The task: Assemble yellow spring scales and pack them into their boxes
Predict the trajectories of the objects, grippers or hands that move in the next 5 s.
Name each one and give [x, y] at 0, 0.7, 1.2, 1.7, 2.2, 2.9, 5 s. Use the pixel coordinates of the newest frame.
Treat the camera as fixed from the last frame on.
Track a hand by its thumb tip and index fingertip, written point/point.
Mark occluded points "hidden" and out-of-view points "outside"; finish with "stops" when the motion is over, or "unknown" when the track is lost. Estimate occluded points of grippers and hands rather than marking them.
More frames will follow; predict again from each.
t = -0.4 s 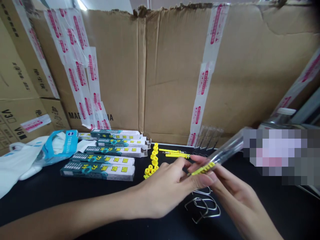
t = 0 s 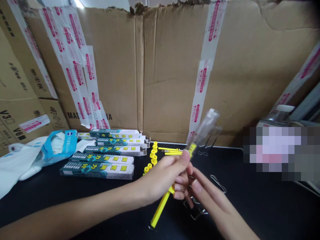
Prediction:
yellow spring scale rod assembly: [173, 187] [170, 170] [171, 160] [181, 162] [146, 173] [143, 181] [157, 191]
clear plastic scale tube: [198, 141] [167, 122] [169, 124] [181, 164] [146, 174] [144, 182] [157, 188]
left hand: [197, 149]/[189, 172] [174, 128]/[180, 148] [176, 131]/[178, 152] [184, 180]/[193, 199] [162, 188]/[166, 189] [167, 196]/[170, 203] [161, 224]/[164, 207]
right hand: [188, 181]/[175, 167] [162, 209]/[153, 215] [167, 197]/[161, 209] [167, 198]/[166, 225] [161, 208]/[158, 224] [166, 210]/[161, 221] unknown

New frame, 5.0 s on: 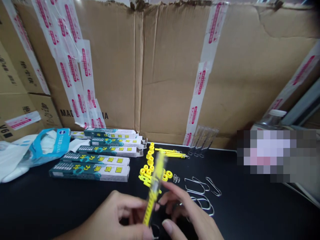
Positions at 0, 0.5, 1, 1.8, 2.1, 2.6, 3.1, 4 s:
yellow spring scale rod assembly: [153, 195] [147, 205] [146, 210] [148, 214] [146, 217] [143, 213] [136, 197] [135, 192]
clear plastic scale tube: [153, 192] [156, 198] [155, 204] [147, 214] [145, 217] [142, 213] [136, 197] [134, 192]
yellow top cap: [150, 162] [150, 162] [150, 162] [150, 162] [150, 162] [150, 162] [150, 162] [181, 183]
left hand: [156, 230]/[159, 212] [149, 213]/[149, 215] [142, 200]/[146, 208] [141, 219]/[149, 206] [144, 229]/[149, 208] [143, 216]/[146, 205] [136, 199]/[142, 193] [134, 195]/[139, 187]

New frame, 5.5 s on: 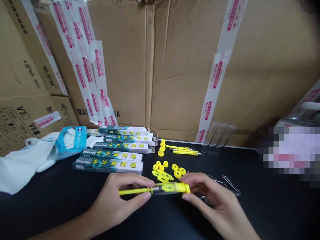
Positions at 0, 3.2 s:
yellow spring scale rod assembly: [150, 190] [159, 190]
clear plastic scale tube: [150, 190] [160, 190]
yellow top cap: [183, 188] [191, 191]

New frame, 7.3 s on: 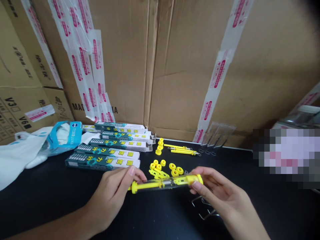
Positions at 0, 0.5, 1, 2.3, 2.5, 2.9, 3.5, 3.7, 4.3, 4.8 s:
yellow spring scale rod assembly: [163, 184] [152, 198] [153, 199] [152, 202] [151, 202] [146, 190] [148, 194] [148, 195] [149, 196] [149, 198]
clear plastic scale tube: [165, 184] [153, 198] [153, 199] [152, 202] [151, 202] [146, 190] [148, 194] [148, 195] [149, 196] [149, 198]
yellow top cap: [195, 180] [188, 190] [184, 195] [179, 200] [178, 200] [177, 181] [179, 187] [180, 189] [181, 191] [181, 193]
left hand: [134, 168]/[145, 182] [140, 198]/[154, 197] [148, 201]/[156, 196] [146, 203]/[153, 199] [147, 204]/[154, 198] [145, 190]/[149, 184] [148, 193]/[152, 187] [147, 195]/[152, 188] [148, 194]/[153, 190] [147, 196]/[153, 191]
right hand: [192, 180]/[192, 175] [184, 191]/[186, 184] [177, 204]/[180, 191] [181, 208]/[188, 203] [180, 203]/[184, 199] [223, 160]/[211, 149] [282, 143]/[294, 140] [304, 143]/outside [299, 144]/outside [274, 160]/[305, 135]

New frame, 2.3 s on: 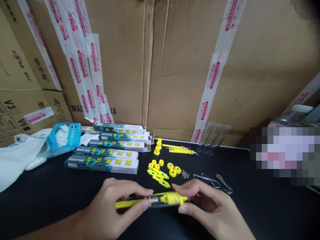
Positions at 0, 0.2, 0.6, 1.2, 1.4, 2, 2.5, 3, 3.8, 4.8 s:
yellow spring scale rod assembly: [149, 201] [148, 202] [144, 189] [146, 193] [146, 194] [147, 195] stops
clear plastic scale tube: [149, 201] [148, 202] [144, 189] [146, 193] [146, 194] [147, 195] stops
yellow top cap: [175, 199] [174, 199] [174, 181] [176, 186] [177, 188] [177, 190] [177, 192] stops
left hand: [144, 202]/[151, 199] [144, 203]/[151, 198] [142, 190]/[147, 184] [145, 193]/[149, 186] [145, 194]/[149, 188] [145, 193]/[150, 189] [144, 195]/[150, 191] [146, 196]/[150, 191] stops
right hand: [177, 206]/[184, 201] [176, 202]/[180, 198] [218, 159]/[207, 149] [275, 141]/[287, 139] [297, 142]/[317, 141] [291, 142]/outside [269, 158]/[297, 134] [270, 156]/[304, 133] [285, 153]/[300, 140] [288, 156]/[284, 143]

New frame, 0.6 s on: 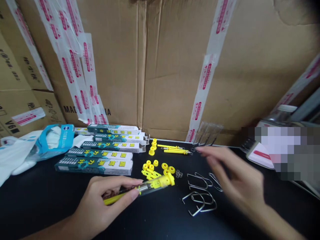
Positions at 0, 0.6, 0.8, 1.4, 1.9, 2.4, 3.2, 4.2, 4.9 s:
yellow spring scale rod assembly: [137, 191] [139, 194] [139, 196] [140, 196] stops
clear plastic scale tube: [137, 191] [139, 194] [139, 196] [140, 196] stops
yellow top cap: [167, 181] [169, 186] [170, 188] [171, 190] [171, 192] stops
left hand: [136, 191]/[140, 185] [139, 194]/[143, 187] [138, 196]/[143, 189] [139, 194]/[144, 190] [138, 197]/[144, 192] [139, 197]/[144, 192] stops
right hand: [210, 158]/[199, 148] [264, 140]/[274, 137] [283, 140]/[301, 139] [278, 140]/[304, 130] [259, 156]/[283, 132] [260, 154]/[289, 132] [272, 150]/[286, 138] [275, 153]/[272, 141] unknown

